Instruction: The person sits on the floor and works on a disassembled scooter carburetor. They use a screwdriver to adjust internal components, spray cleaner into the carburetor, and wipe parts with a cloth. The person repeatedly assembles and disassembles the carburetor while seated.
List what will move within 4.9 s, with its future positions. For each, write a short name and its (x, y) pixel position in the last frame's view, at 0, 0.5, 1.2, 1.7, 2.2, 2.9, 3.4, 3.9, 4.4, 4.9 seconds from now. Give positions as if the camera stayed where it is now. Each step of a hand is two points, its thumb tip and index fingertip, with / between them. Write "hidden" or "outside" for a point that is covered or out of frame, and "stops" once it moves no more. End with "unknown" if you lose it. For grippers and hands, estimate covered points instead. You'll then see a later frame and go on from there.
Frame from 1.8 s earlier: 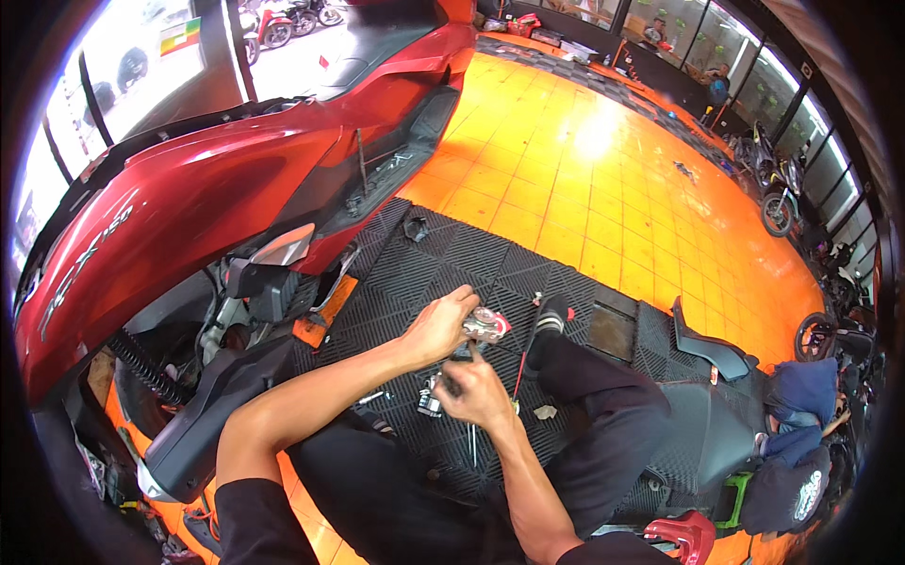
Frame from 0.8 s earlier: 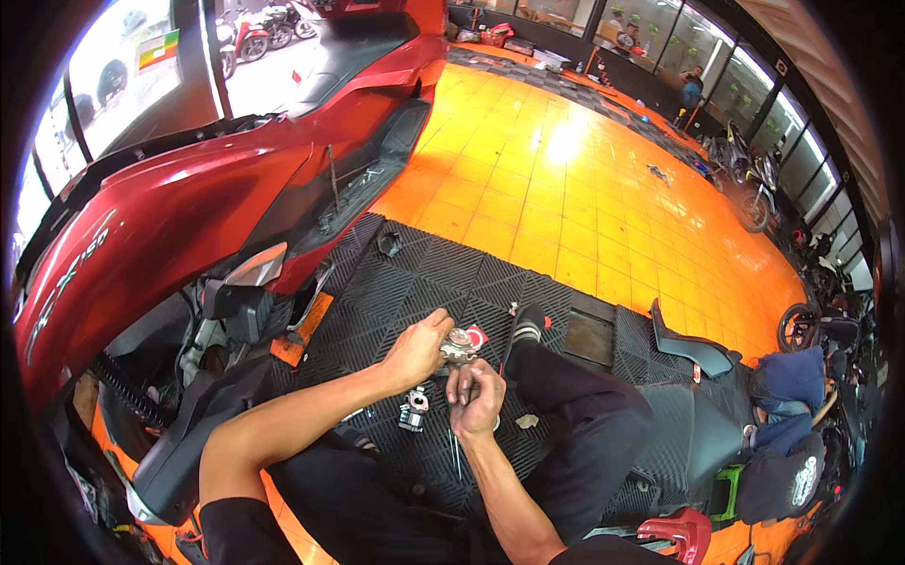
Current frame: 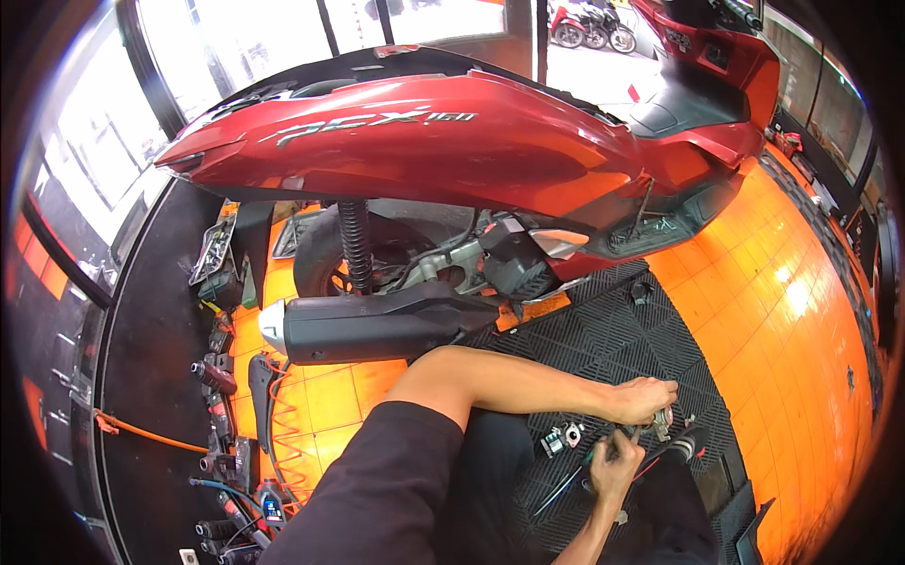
right hand: (618, 436)/(614, 452) (622, 444)/(624, 455) (649, 437)/(641, 451) (633, 434)/(626, 447) (619, 436)/(623, 447) (638, 434)/(631, 446) (620, 436)/(621, 448) (629, 439)/(629, 450) (638, 444)/(632, 457) (645, 445)/(635, 461)

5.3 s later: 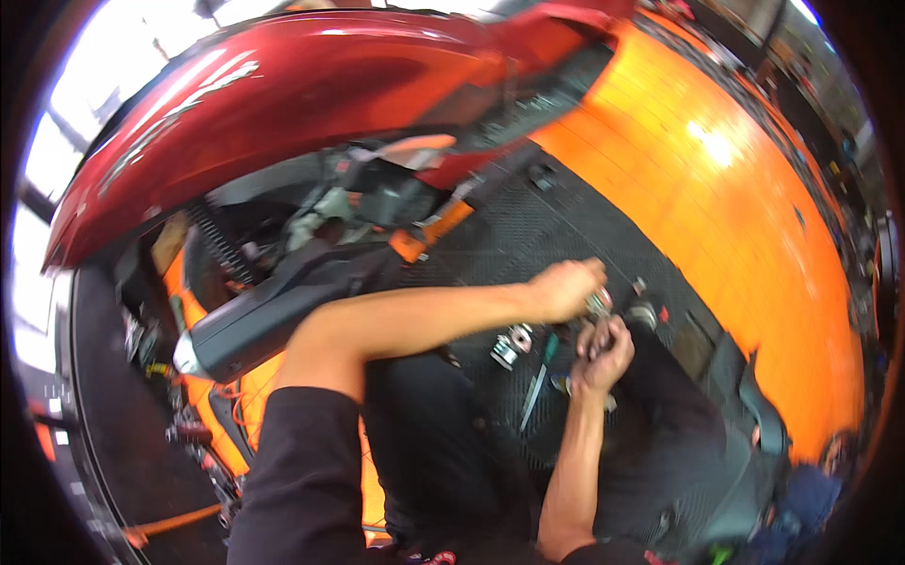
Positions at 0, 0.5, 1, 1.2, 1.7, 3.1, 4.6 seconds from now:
silver metal carburetor body: (597, 307) (581, 301) (565, 313) (560, 321) (561, 319) (542, 327) (537, 323)
left hand: (586, 309)/(596, 292) (576, 298)/(579, 281) (578, 311)/(565, 288) (571, 324)/(556, 294) (568, 325)/(558, 296) (558, 327)/(551, 300) (549, 321)/(540, 298)
right hand: (613, 324)/(600, 346) (538, 342)/(546, 351) (527, 368)/(541, 361) (537, 382)/(551, 380) (535, 386)/(544, 378) (498, 391)/(506, 373) (503, 386)/(507, 377)

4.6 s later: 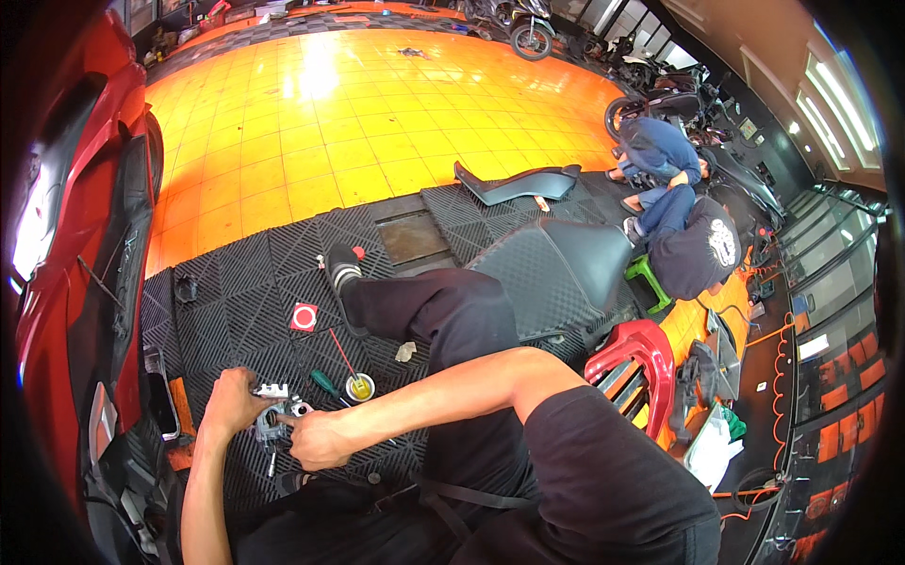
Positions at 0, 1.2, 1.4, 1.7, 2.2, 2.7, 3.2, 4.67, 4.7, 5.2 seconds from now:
silver metal carburetor body: (271, 412) (264, 419) (264, 417) (269, 415) (272, 412) (280, 421) (272, 395) (278, 339) (277, 339) (275, 349)
left hand: (273, 401)/(251, 398) (272, 411)/(245, 403) (268, 409)/(242, 403) (272, 406)/(247, 402) (279, 402)/(252, 396) (282, 407)/(256, 399) (275, 388)/(250, 382) (266, 353)/(259, 339) (266, 354)/(259, 339) (273, 368)/(261, 353)
right hand: (328, 460)/(322, 452) (316, 469)/(320, 455) (316, 468)/(319, 455) (320, 472)/(314, 455) (320, 460)/(322, 449) (325, 456)/(329, 448) (328, 454)/(329, 444) (284, 329)/(296, 351) (284, 330)/(296, 352) (261, 397)/(270, 405)

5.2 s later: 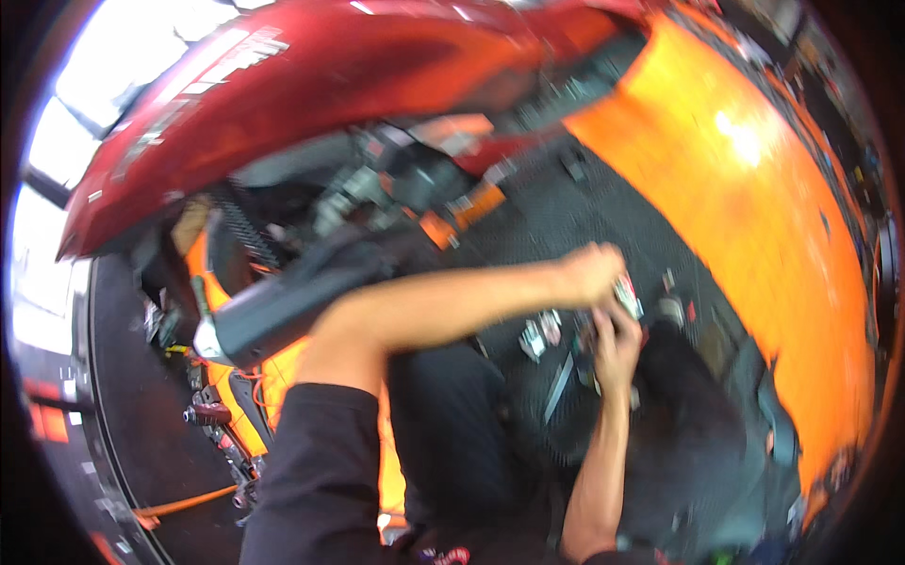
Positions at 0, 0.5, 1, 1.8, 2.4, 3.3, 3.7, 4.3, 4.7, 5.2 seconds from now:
silver metal carburetor body: (622, 297) (597, 268) (586, 261) (584, 262) (584, 262) (590, 255) (591, 253) (595, 252) (595, 255) (591, 259)
spray can with yellow cap and red straw: (611, 384) (611, 384) (613, 368) (601, 372) (596, 373) (604, 378) stops
left hand: (606, 301)/(610, 283) (599, 259)/(587, 246) (596, 255)/(574, 238) (601, 255)/(566, 243) (600, 256)/(568, 242) (592, 258)/(594, 234) (592, 257)/(598, 231) (594, 253)/(594, 230) (597, 251)/(590, 232) (600, 256)/(583, 238)
right hand: (600, 312)/(594, 322) (555, 410)/(583, 412) (607, 354)/(632, 349) (591, 348)/(611, 345) (587, 350)/(609, 343) (594, 356)/(612, 353) (592, 358)/(611, 354) (588, 356)/(609, 349) (591, 355)/(613, 346) (596, 355)/(615, 349)

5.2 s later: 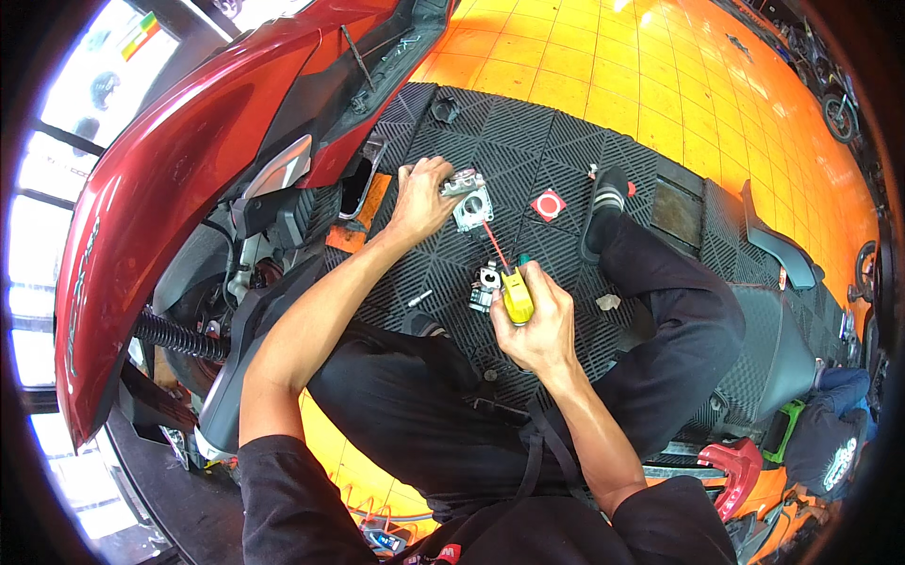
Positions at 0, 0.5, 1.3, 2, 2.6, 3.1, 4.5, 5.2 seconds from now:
silver metal carburetor body: (468, 199) (463, 196) (460, 194) (461, 194) (461, 197) (464, 196) (478, 193) (488, 203)
spray can with yellow cap and red straw: (520, 311) (517, 314) (509, 315) (510, 315) (508, 320) (508, 318) hidden (579, 312)
left hand: (474, 191)/(450, 184) (465, 193)/(455, 175) (466, 191)/(452, 170) (462, 185)/(453, 169) (463, 178)/(448, 176) (466, 182)/(454, 171) (481, 192)/(468, 167) (482, 203)/(477, 179)
right hand: (499, 294)/(516, 278) (494, 299)/(512, 287) (488, 309)/(509, 278) (487, 312)/(512, 276) (486, 314)/(509, 285) (485, 315)/(509, 278) (556, 270)/(567, 254) (432, 276)/(452, 278)

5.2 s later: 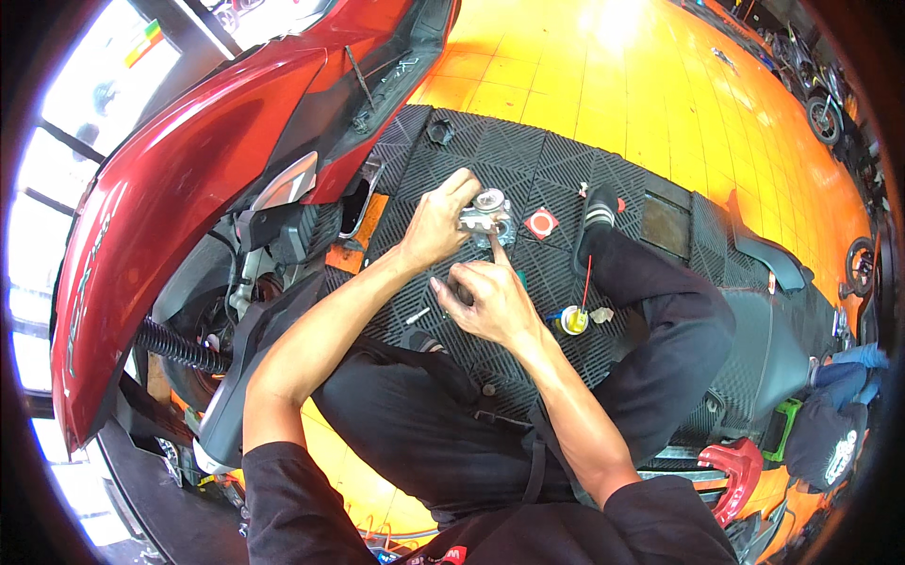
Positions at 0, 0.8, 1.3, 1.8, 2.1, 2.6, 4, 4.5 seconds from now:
silver metal carburetor body: (488, 219) (508, 223) (508, 222) (491, 231) (488, 233) (492, 234) stops
left hand: (482, 219)/(478, 196) (497, 232)/(498, 202) (493, 230)/(498, 198) (485, 233)/(487, 208) (485, 232)/(478, 213) (493, 237)/(480, 216) (494, 230)/(486, 212) (494, 232)/(487, 214)
right hand: (437, 288)/(455, 291) (458, 259)/(475, 271) (458, 256)/(471, 266) (448, 268)/(464, 275) (441, 270)/(463, 282) stops

